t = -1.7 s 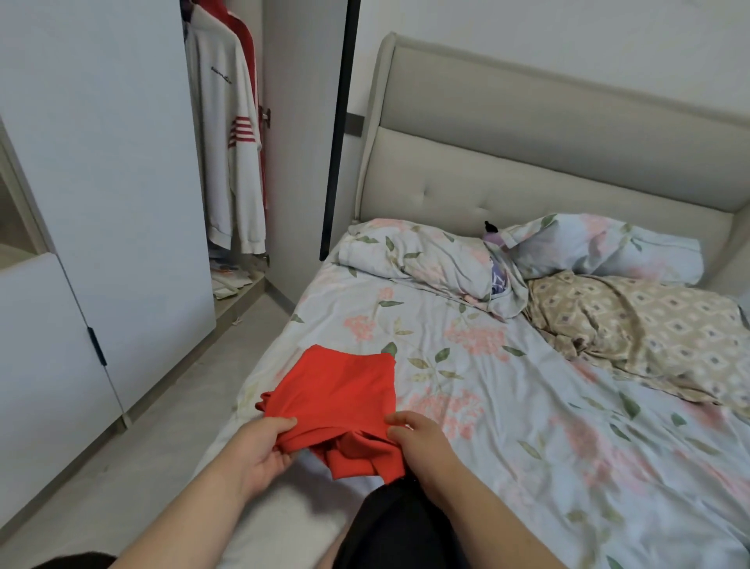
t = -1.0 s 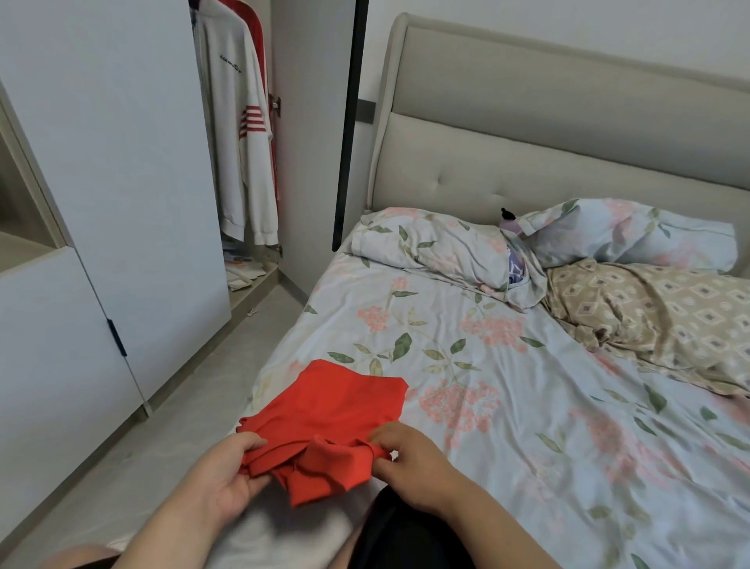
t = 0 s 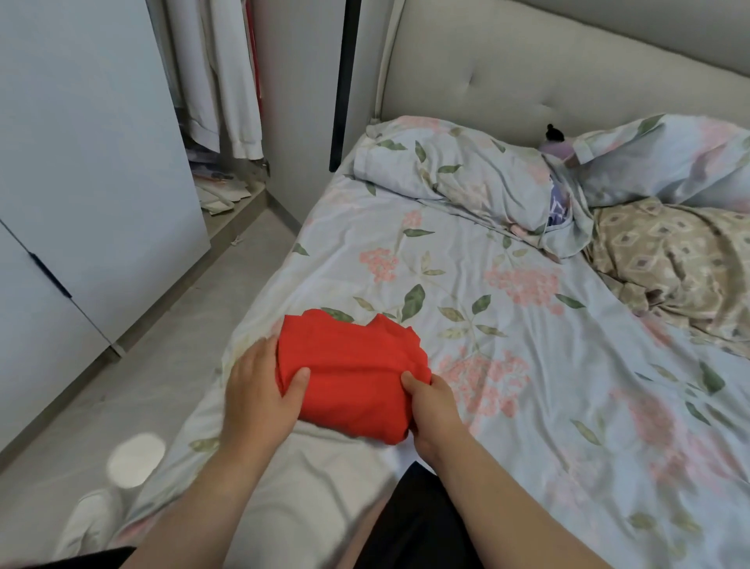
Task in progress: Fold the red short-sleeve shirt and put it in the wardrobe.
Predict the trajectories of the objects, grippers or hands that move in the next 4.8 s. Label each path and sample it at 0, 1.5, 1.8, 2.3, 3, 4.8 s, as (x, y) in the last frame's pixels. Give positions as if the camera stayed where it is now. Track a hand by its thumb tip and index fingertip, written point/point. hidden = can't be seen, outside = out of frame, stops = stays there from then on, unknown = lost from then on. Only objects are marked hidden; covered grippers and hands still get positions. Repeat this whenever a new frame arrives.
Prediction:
red short-sleeve shirt: (352, 375) (276, 327) (265, 296) (171, 140) outside hidden
left hand: (302, 367)/(285, 341) (203, 296)/(225, 303) (196, 262)/(216, 272) (58, 24)/(101, 92) outside unknown
right hand: (401, 375)/(402, 370) (299, 304)/(319, 283) (288, 266)/(307, 250) (198, 74)/(225, 71) outside unknown

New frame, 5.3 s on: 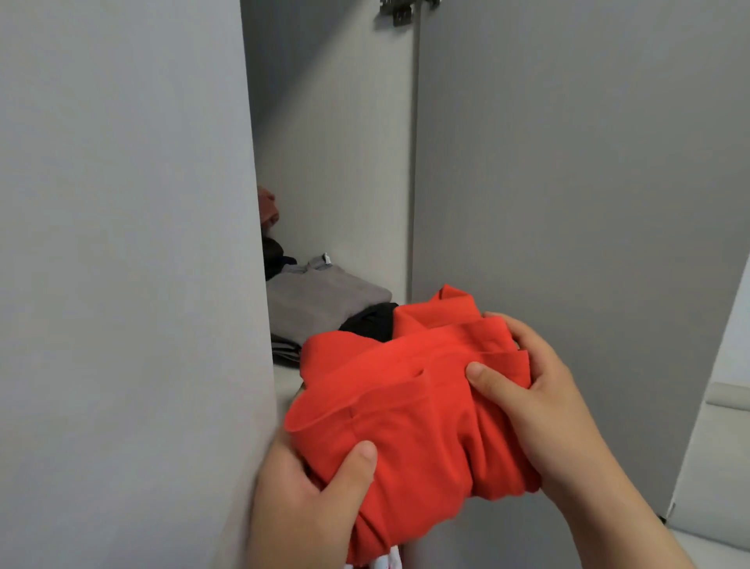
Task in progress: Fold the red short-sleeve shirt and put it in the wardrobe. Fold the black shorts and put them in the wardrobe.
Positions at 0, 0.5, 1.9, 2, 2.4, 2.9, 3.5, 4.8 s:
red short-sleeve shirt: (410, 417) (322, 231) (308, 269) (302, 270) (302, 270) hidden hidden hidden
left hand: (382, 466)/(328, 387) (314, 235)/(270, 218) (353, 273)/(303, 250) (377, 301)/(343, 263) (430, 393)/(418, 352) outside/(613, 562) outside unknown
right hand: (457, 372)/(476, 323) (394, 214)/(383, 162) (368, 268)/(363, 250) (385, 281)/(381, 257) (475, 391)/(472, 349) outside outside unknown

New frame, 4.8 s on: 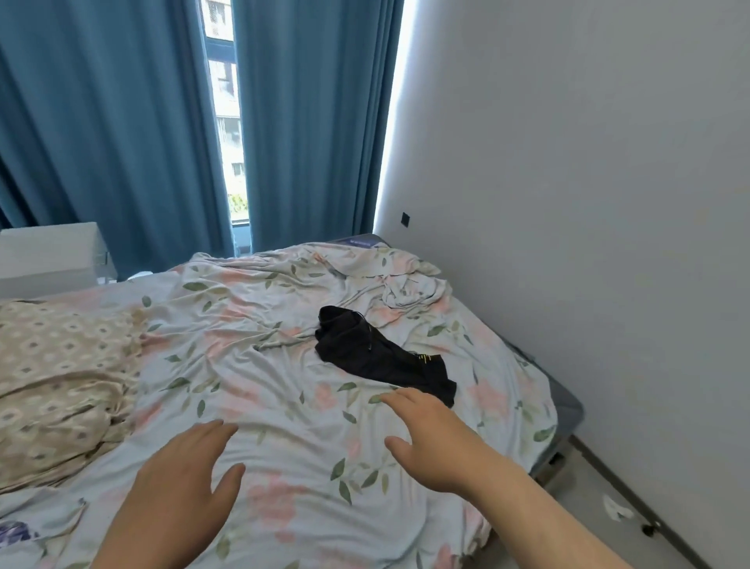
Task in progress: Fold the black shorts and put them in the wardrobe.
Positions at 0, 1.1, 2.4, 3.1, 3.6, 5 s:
black shorts with yellow print: (377, 355) (377, 355) (403, 444) (398, 473) (380, 460) (51, 474)
left hand: (247, 452)/(241, 406) (405, 441)/(380, 427) (391, 445)/(386, 438) (378, 438)/(354, 426) (331, 438)/(332, 415) unknown
right hand: (385, 431)/(379, 386) (442, 396)/(434, 381) (440, 467)/(433, 472) (383, 390)/(375, 383) (381, 376)/(382, 375) (140, 176)/(126, 151)

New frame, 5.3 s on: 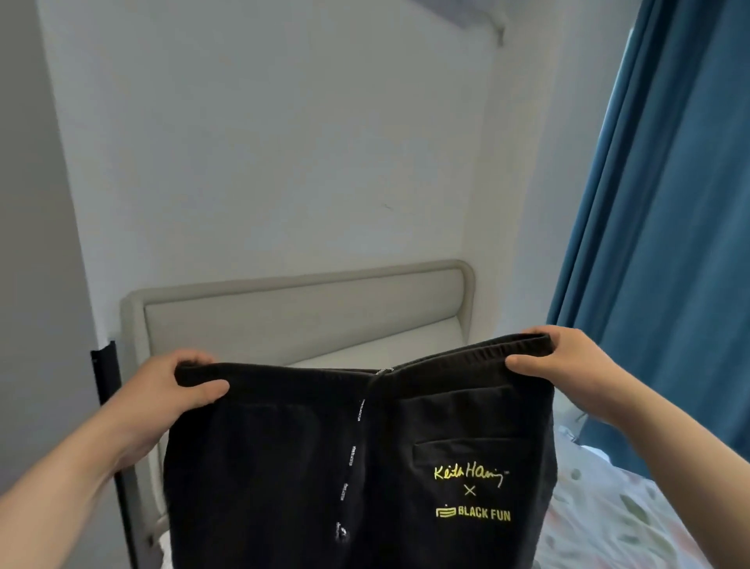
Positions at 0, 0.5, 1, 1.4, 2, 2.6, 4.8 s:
black shorts with yellow print: (357, 475) (407, 508) (408, 502) outside outside outside outside
left hand: (227, 387)/(225, 374) (273, 516)/(266, 485) (260, 482)/(253, 475) outside outside outside outside
right hand: (503, 362)/(501, 353) (506, 416)/(497, 408) (507, 401)/(496, 402) (453, 516)/(461, 513) (391, 544)/(390, 519) outside/(411, 562) outside

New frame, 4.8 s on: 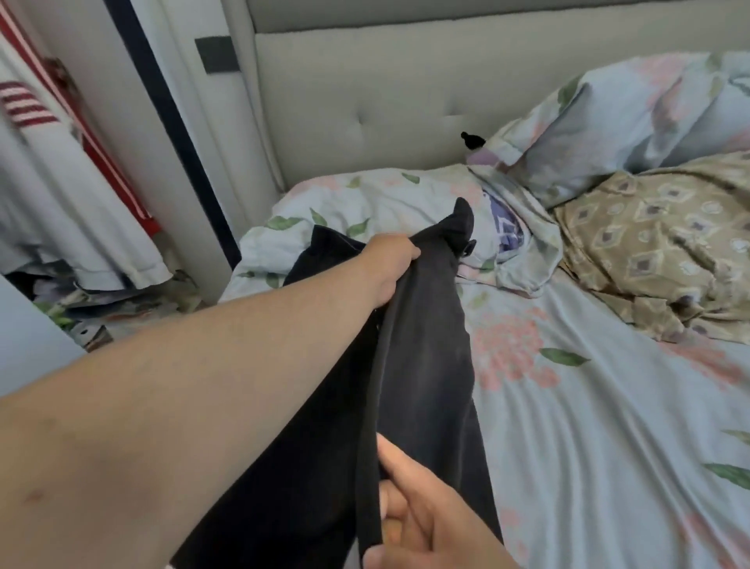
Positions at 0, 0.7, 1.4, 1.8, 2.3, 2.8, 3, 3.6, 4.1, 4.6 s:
black shorts with yellow print: (381, 411) (294, 396) (260, 422) (248, 437) (244, 478) (253, 543) (238, 552) outside outside outside
left hand: (410, 257)/(420, 254) (252, 289)/(262, 290) (158, 437)/(182, 432) outside outside outside outside outside outside outside
right hand: (386, 551)/(378, 410) (145, 470)/(198, 401) (315, 529)/(352, 523) (347, 555)/(323, 531) outside outside outside outside unknown

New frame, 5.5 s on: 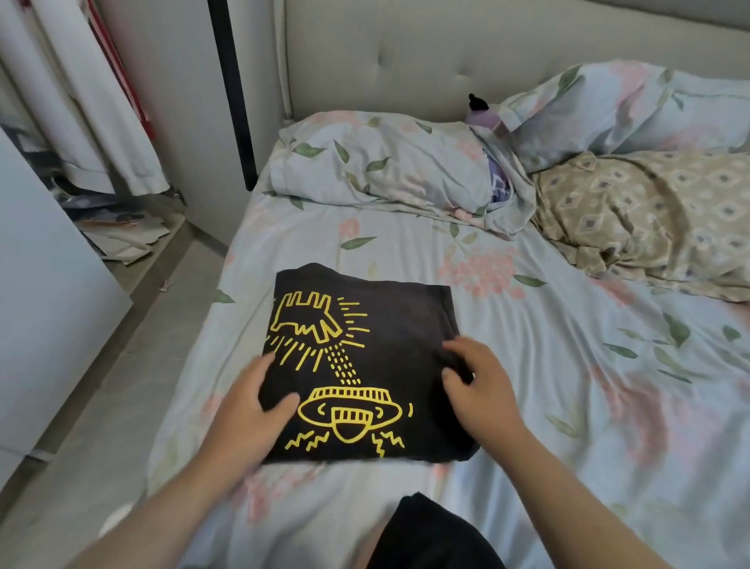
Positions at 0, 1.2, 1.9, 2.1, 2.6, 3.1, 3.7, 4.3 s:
black shorts with yellow print: (363, 366) (354, 442) (350, 432) (351, 431) (350, 411) stops
left hand: (296, 387)/(281, 347) (217, 546)/(238, 493) (238, 533)/(266, 437) (257, 510)/(284, 461) (259, 410)/(264, 418) (253, 414)/(253, 425) (349, 430)/(334, 366) (347, 413)/(325, 354)
right hand: (445, 370)/(441, 342) (498, 515)/(490, 469) (462, 474)/(431, 418) (454, 470)/(430, 444) (444, 394)/(436, 399) (436, 394)/(435, 397) (363, 419)/(368, 367) (362, 414)/(373, 362)

